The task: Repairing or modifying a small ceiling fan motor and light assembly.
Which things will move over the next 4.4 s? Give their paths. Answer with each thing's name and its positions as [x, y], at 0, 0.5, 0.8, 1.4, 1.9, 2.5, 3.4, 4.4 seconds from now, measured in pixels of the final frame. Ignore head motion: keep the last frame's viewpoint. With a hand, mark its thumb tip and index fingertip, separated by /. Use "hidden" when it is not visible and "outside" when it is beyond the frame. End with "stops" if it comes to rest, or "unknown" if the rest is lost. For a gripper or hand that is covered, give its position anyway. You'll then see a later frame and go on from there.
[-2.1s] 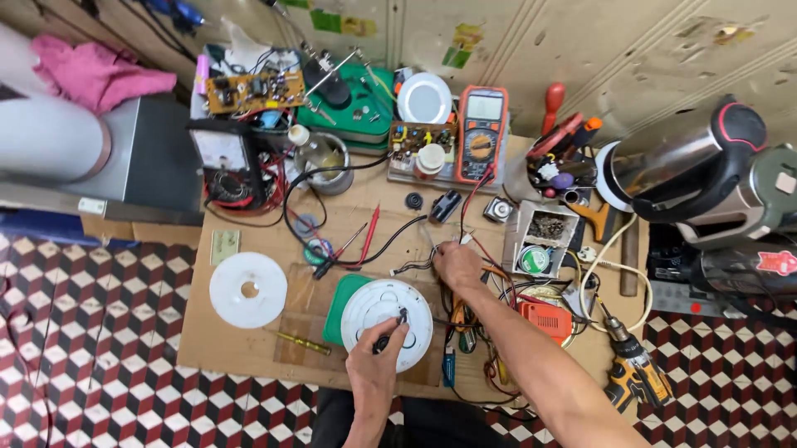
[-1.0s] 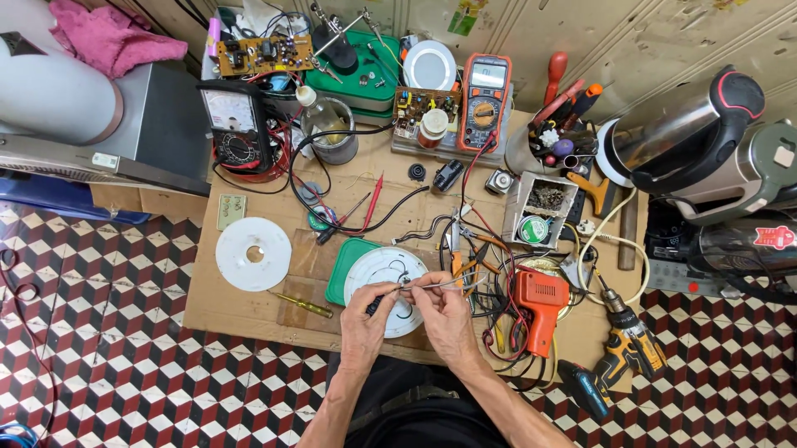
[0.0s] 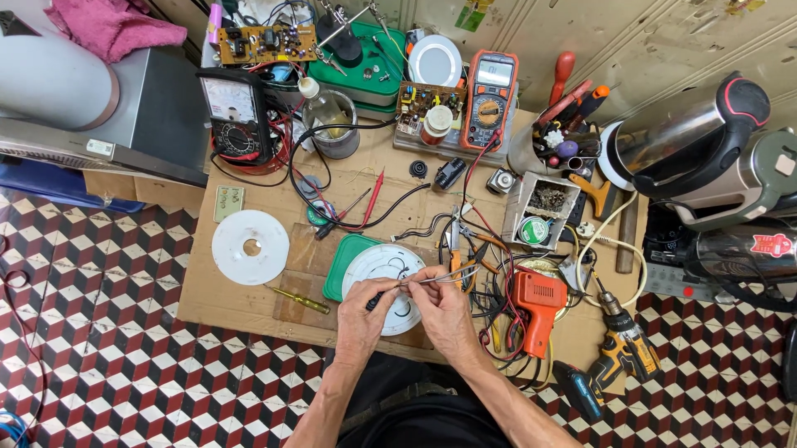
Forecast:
small black round connector: [374, 301] [372, 300] [368, 298] [375, 300] [378, 300] [358, 298] [347, 300] [354, 288]
metal tweezers: [442, 276] [433, 268] [426, 269] [425, 264] [428, 264] [443, 228] hidden hidden
left hand: [396, 294]/[395, 283] [396, 292]/[398, 283] [392, 292]/[395, 287] [386, 287]/[394, 286] [385, 281]/[397, 283] [375, 287]/[375, 281] [364, 288]/[371, 283] [348, 289]/[353, 272]
right hand: [413, 285]/[413, 280] [412, 280]/[413, 279] [410, 281]/[411, 279] [408, 274]/[408, 273] [407, 272]/[408, 270] [429, 248]/[429, 246] [377, 284]/[376, 291] [373, 292]/[373, 297]

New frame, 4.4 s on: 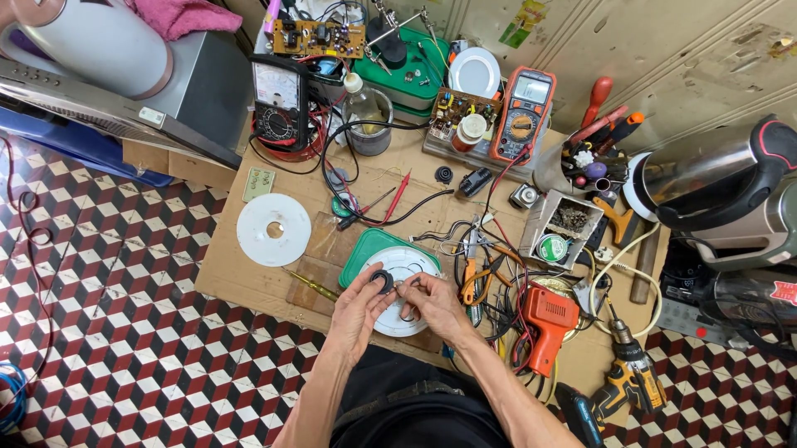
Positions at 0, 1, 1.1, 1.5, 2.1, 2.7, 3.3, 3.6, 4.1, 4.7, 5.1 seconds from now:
small black round connector: [382, 281] [383, 281] [384, 281] [387, 278] [387, 276] [389, 270] [384, 267] [308, 241] [383, 295] [380, 290] [387, 290]
left hand: [377, 281]/[382, 266] [385, 285]/[386, 264] [385, 283]/[387, 263] [385, 281]/[389, 264] [386, 276]/[384, 260] [387, 270]/[386, 254] [391, 265]/[396, 257] [322, 236]/[328, 235] [400, 287]/[403, 284] [401, 276]/[402, 276] [411, 280]/[409, 278]
right hand: [401, 287]/[399, 293] [401, 289]/[402, 298] [402, 289]/[401, 297] [404, 283]/[405, 292] [402, 281]/[406, 292] [405, 280]/[403, 291] [403, 275]/[404, 290] [410, 297]/[413, 314] [417, 286]/[415, 286] [499, 276]/[494, 276] [487, 270]/[510, 280]

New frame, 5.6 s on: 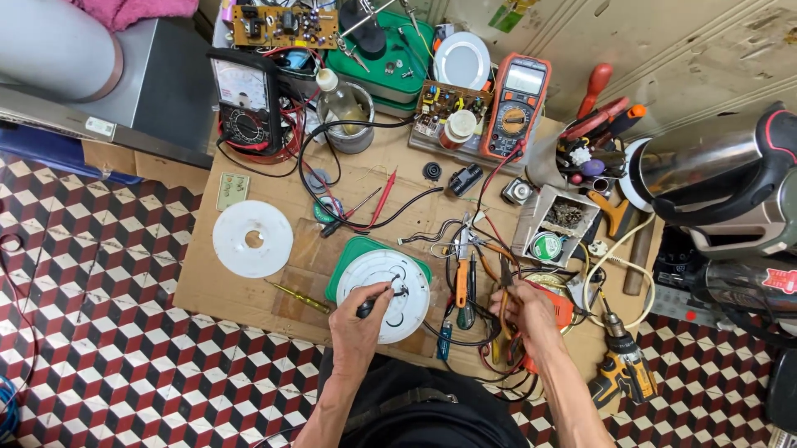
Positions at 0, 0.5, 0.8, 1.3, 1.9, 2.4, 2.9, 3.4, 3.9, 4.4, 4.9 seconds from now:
orange-handled needle-nose pliers: [504, 301] [427, 353] [423, 357] [390, 351] [382, 349] stops
left hand: [389, 294]/[385, 284] [402, 301]/[393, 295] [406, 304]/[397, 300] [391, 305]/[382, 296] [384, 299]/[383, 293] stops
right hand: [514, 290]/[503, 292] [426, 356]/[410, 358] [423, 356]/[408, 364] [386, 352]/[371, 359] [380, 351]/[363, 353] [376, 352]/[360, 351] [378, 350]/[364, 352] [380, 350]/[365, 357] [378, 349]/[363, 362] stops

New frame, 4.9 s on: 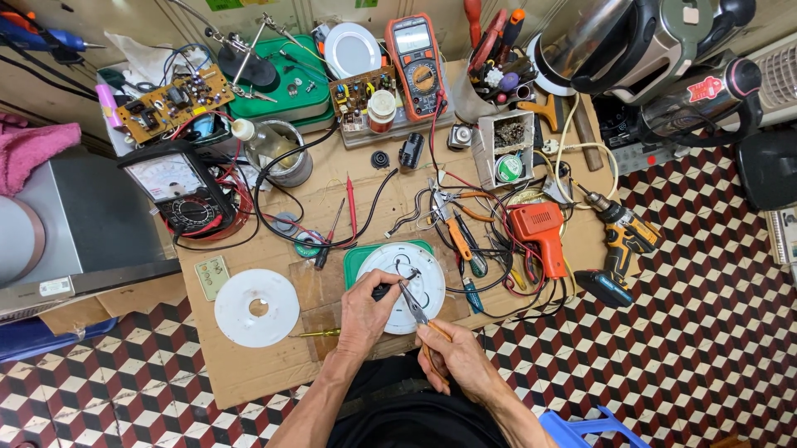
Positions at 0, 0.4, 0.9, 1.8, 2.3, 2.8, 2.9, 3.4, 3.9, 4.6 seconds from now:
orange-handled needle-nose pliers: [425, 324] [427, 325] [438, 317] [434, 319] [434, 319] [434, 319] [434, 319] [436, 319] [434, 319] [440, 314]
left hand: [403, 284]/[396, 283] [404, 285]/[402, 278] [411, 284]/[410, 276] stops
right hand: [423, 326]/[420, 347] [428, 324]/[420, 345] [441, 323]/[429, 338] [436, 323]/[428, 343] [435, 324]/[429, 343] [436, 325]/[430, 345] [436, 324]/[429, 344] [438, 323]/[427, 342] [439, 321]/[428, 341] [445, 313]/[435, 334]

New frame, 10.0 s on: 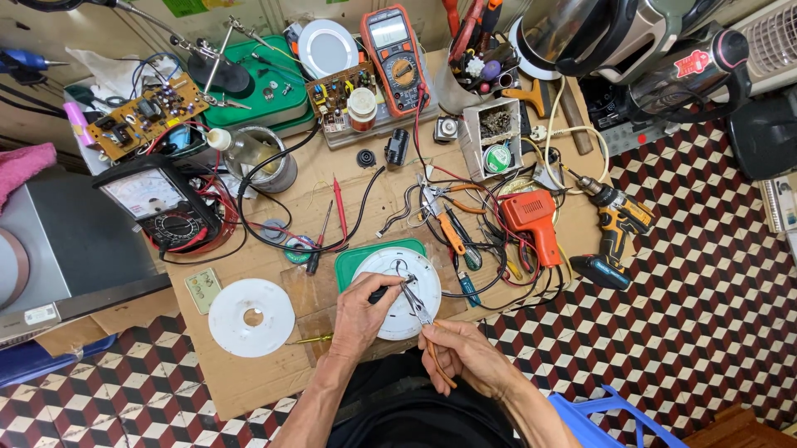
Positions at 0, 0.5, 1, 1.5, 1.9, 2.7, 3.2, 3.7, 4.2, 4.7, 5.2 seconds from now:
orange-handled needle-nose pliers: [426, 324] [425, 323] [425, 321] [424, 323] [421, 320] [421, 320] [463, 243] [445, 216] stops
left hand: [400, 290]/[398, 280] [400, 288]/[398, 279] [399, 287]/[398, 278] [397, 288]/[400, 278] [399, 286]/[398, 276] [398, 284]/[398, 275] [391, 278]/[389, 274] [389, 281]/[390, 277] [359, 300]/[364, 281] [383, 297]/[363, 281] [357, 299]/[362, 279]
right hand: [429, 324]/[424, 346] [428, 323]/[425, 347] [426, 324]/[424, 347] [427, 323]/[422, 347] [424, 322]/[416, 346] [423, 319]/[419, 344] [471, 268]/[478, 275] [401, 275]/[395, 277] [397, 282]/[394, 287] stops

